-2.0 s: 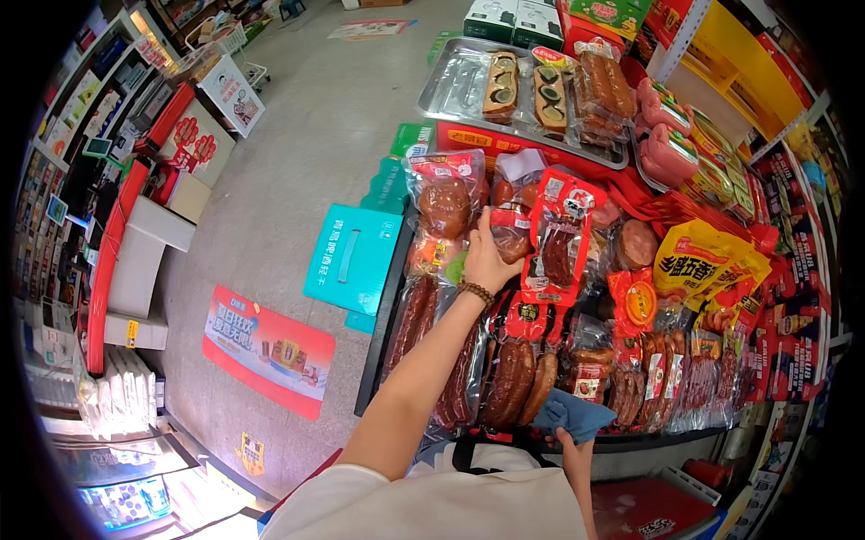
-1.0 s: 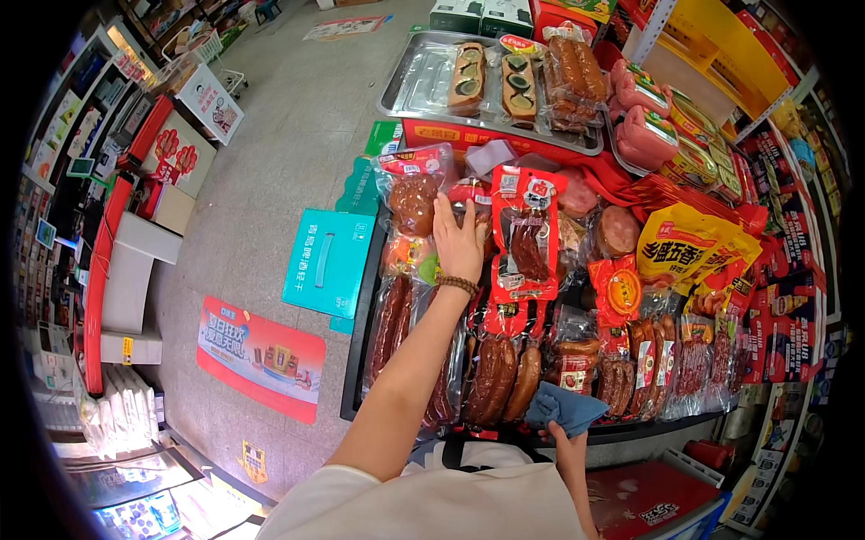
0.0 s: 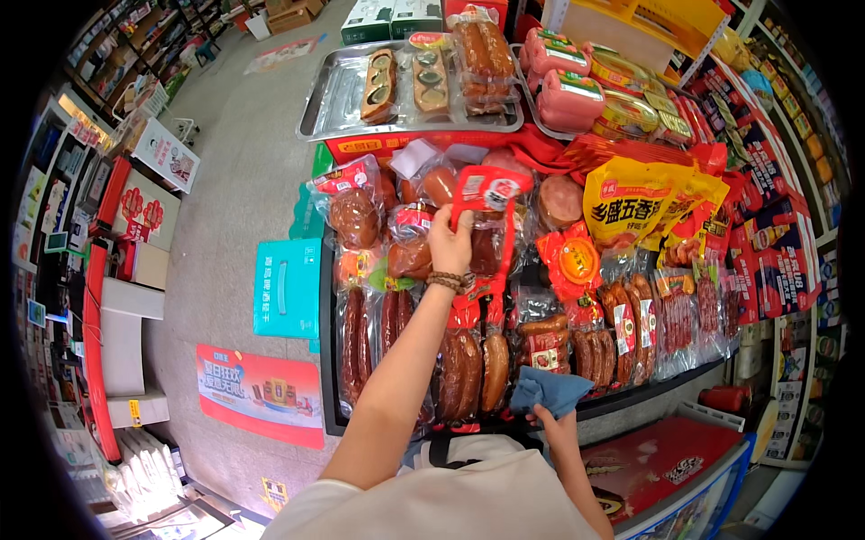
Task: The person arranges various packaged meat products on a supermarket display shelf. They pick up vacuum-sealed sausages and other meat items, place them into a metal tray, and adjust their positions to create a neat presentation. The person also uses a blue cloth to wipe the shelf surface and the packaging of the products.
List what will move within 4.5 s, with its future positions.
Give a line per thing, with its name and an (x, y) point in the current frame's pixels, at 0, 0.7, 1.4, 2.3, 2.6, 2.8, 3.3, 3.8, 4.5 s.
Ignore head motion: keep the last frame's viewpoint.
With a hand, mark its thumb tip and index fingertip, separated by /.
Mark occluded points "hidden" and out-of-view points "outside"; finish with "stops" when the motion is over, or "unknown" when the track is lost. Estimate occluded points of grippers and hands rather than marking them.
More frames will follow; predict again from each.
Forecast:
blue cloth: (547, 390) (556, 386) (501, 387) (492, 413) (513, 377) (492, 373) stops
red-bordered sausage pack: (485, 227) (517, 221) (517, 221) (517, 221) (517, 221) (517, 221) (527, 217) (524, 218) (303, 313)
left hand: (468, 213)/(464, 211) (483, 191)/(465, 183) (467, 384)/(479, 389) (411, 456)/(437, 477) (359, 460)/(396, 475) (327, 442)/(363, 461) (248, 375)/(271, 398) (282, 343)/(312, 365) (294, 316)/(314, 308)
right hand: (536, 405)/(540, 394) (542, 401)/(547, 388) (486, 408)/(489, 393) (482, 431)/(483, 413) (503, 396)/(523, 357) (500, 356)/(520, 314) (517, 259)/(553, 245) (515, 250)/(544, 233) (446, 237)/(458, 221)

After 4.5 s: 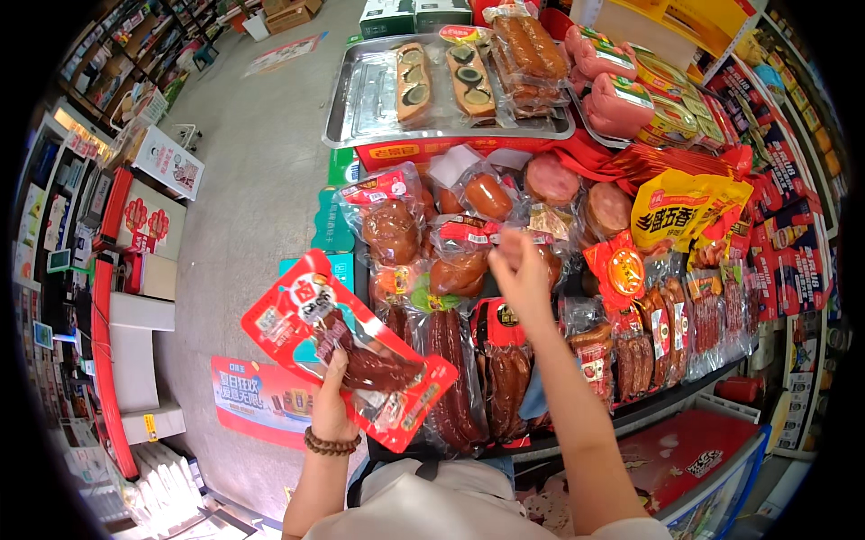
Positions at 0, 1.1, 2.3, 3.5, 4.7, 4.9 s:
red-bordered sausage pack: (350, 351) (508, 312) stops
vacuum-sealed oval red ham: (487, 196) (609, 286) (227, 355) (390, 67) (371, 37) (388, 51)
left hand: (337, 352)/(356, 339) (503, 312)/(504, 312) (219, 339)/(251, 329) (295, 75)/(314, 79) (376, 31)/(410, 29) (400, 51)/(433, 39)
right hand: (494, 252)/(504, 233) (613, 276)/(639, 259) (263, 370)/(275, 350) (390, 63)/(419, 78) (366, 41)/(396, 47) (383, 47)/(415, 60)

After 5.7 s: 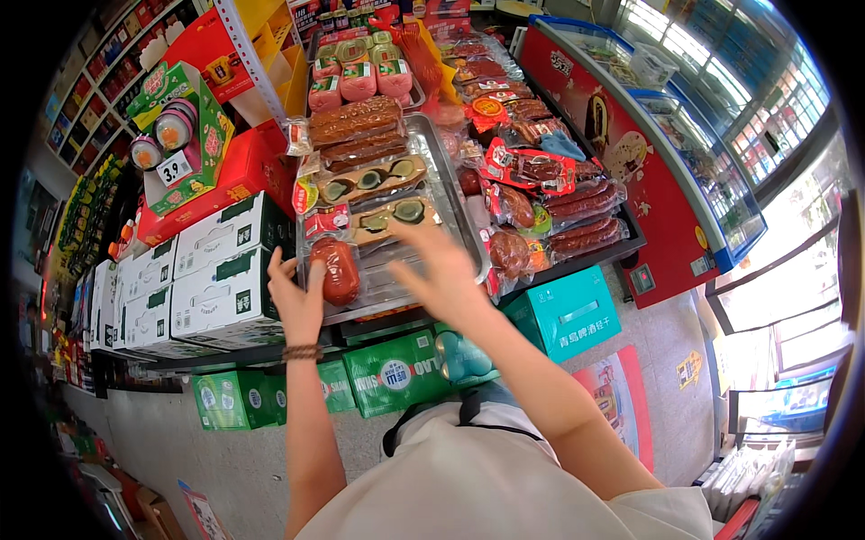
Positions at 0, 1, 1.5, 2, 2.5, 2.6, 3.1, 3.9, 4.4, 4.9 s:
round brown pork knuckle pack: (507, 251) (537, 198) (522, 205) stops
vacuum-sealed oval red ham: hidden (477, 248) (507, 238) (538, 227) (430, 302) (449, 309) (422, 244) (430, 239) (396, 262) (386, 269)
left hand: (315, 267)/(276, 251) (342, 374)/(317, 359) (352, 380)/(325, 366) (400, 359)/(368, 340) (430, 296)/(412, 273) (433, 299)/(420, 279) (312, 262)/(309, 241) (341, 301)/(336, 258) (341, 307)/(329, 248) (358, 277)/(348, 278)
right hand: (405, 262)/(410, 223) (525, 226)/(551, 192) (484, 259)/(465, 235) (530, 246)/(545, 213) (458, 332)/(473, 267) (449, 322)/(463, 261) (408, 233)/(424, 212) (422, 233)/(416, 209) (403, 289)/(373, 232) (395, 297)/(387, 234)

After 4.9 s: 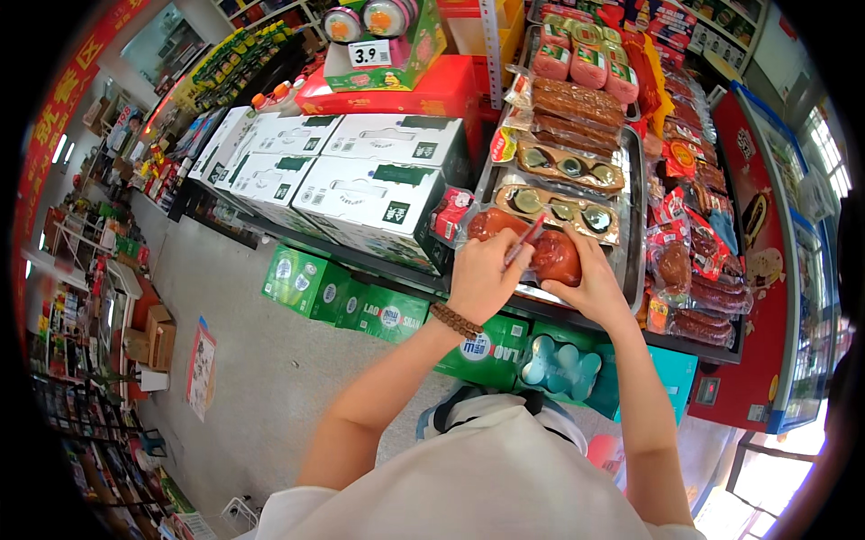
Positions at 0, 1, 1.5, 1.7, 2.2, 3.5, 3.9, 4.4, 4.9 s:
vacuum-sealed oval red ham: (553, 256) (537, 259) (542, 264) (549, 262) (539, 255) (532, 250) (532, 245) (549, 241) (566, 237)
vacuum-sealed oval red ham: (625, 245) (625, 245) (638, 235) (660, 242) (616, 270) (610, 277) (603, 273) (604, 278) (610, 278)
left hand: (530, 251)/(517, 246) (505, 266)/(487, 251) (497, 276)/(480, 260) (514, 263)/(502, 255) (502, 227)/(491, 242) (513, 237)/(504, 249) (515, 237)/(507, 247) (581, 292)/(571, 255) (596, 305)/(598, 269)
right hand: (545, 286)/(568, 225) (605, 269)/(626, 247) (614, 241)/(628, 240) (648, 244)/(655, 237) (595, 305)/(618, 245) (607, 255)/(608, 239) (583, 306)/(612, 240) (596, 302)/(609, 234) (586, 238)/(564, 182)

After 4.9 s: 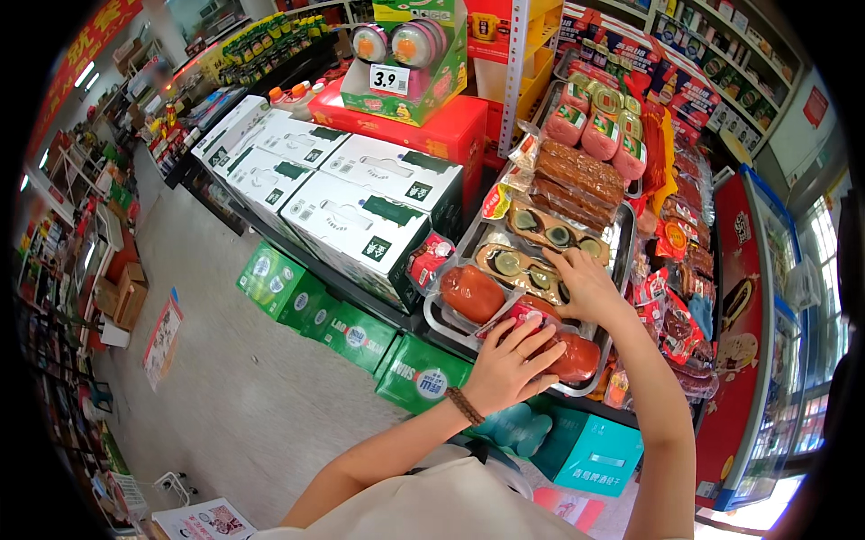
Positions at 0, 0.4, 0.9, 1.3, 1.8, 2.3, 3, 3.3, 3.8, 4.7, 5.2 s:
vacuum-sealed oval red ham: (535, 312) (535, 312) (535, 312) (535, 312) (535, 312) (535, 312) (532, 313) (531, 312) (514, 313) (512, 316) (525, 312)
vacuum-sealed oval red ham: (570, 356) (572, 355) (571, 352) (569, 350) (569, 350) (559, 351) (511, 240) (496, 248) stops
vacuum-sealed oval red ham: hidden hidden hidden hidden hidden hidden hidden hidden (649, 296) (627, 270) (669, 290)
preserved-egg sausage pack: (526, 274) (530, 266) (551, 227) (548, 226) (537, 212) (554, 221) stops
left hand: (553, 377)/(562, 344) (556, 377)/(564, 346) (556, 373)/(560, 341) (555, 372)/(559, 338) (554, 372)/(556, 336) (535, 362)/(537, 331) (491, 301)/(482, 299) (487, 296)/(479, 296) (464, 296)/(461, 288) (469, 318)/(464, 312) (489, 298)/(478, 290)
right hand: (559, 307)/(549, 250) (568, 297)/(562, 245) (584, 263)/(579, 213) (580, 258)/(577, 206) (565, 250)/(570, 199) (556, 390)/(567, 326) (510, 263)/(528, 217) (498, 262)/(504, 226) (605, 330)/(615, 316) (615, 273)/(618, 277) (682, 280)/(676, 285)

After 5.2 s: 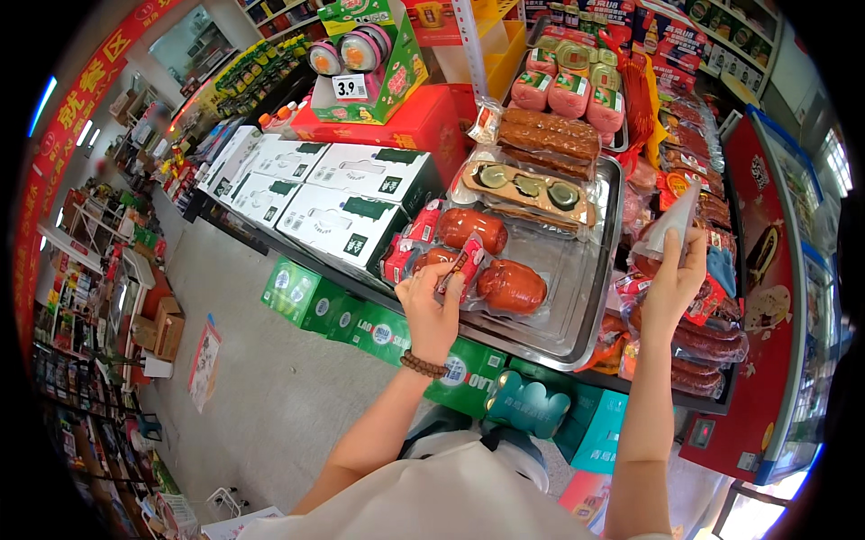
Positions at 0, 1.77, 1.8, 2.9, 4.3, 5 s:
vacuum-sealed oval red ham: (662, 243) (530, 249) stops
vacuum-sealed oval red ham: hidden hidden hidden (603, 267) (586, 258) (585, 258)
left hand: (463, 276)/(453, 269) (442, 265)/(437, 265) (437, 267)/(432, 267) (452, 267)/(448, 263) (453, 267)/(446, 260) (468, 287)/(444, 253)
right hand: (674, 230)/(669, 237) (586, 252)/(604, 233) (581, 255)/(598, 234) (591, 282)/(619, 246) (569, 301)/(612, 252) (585, 307)/(632, 261)

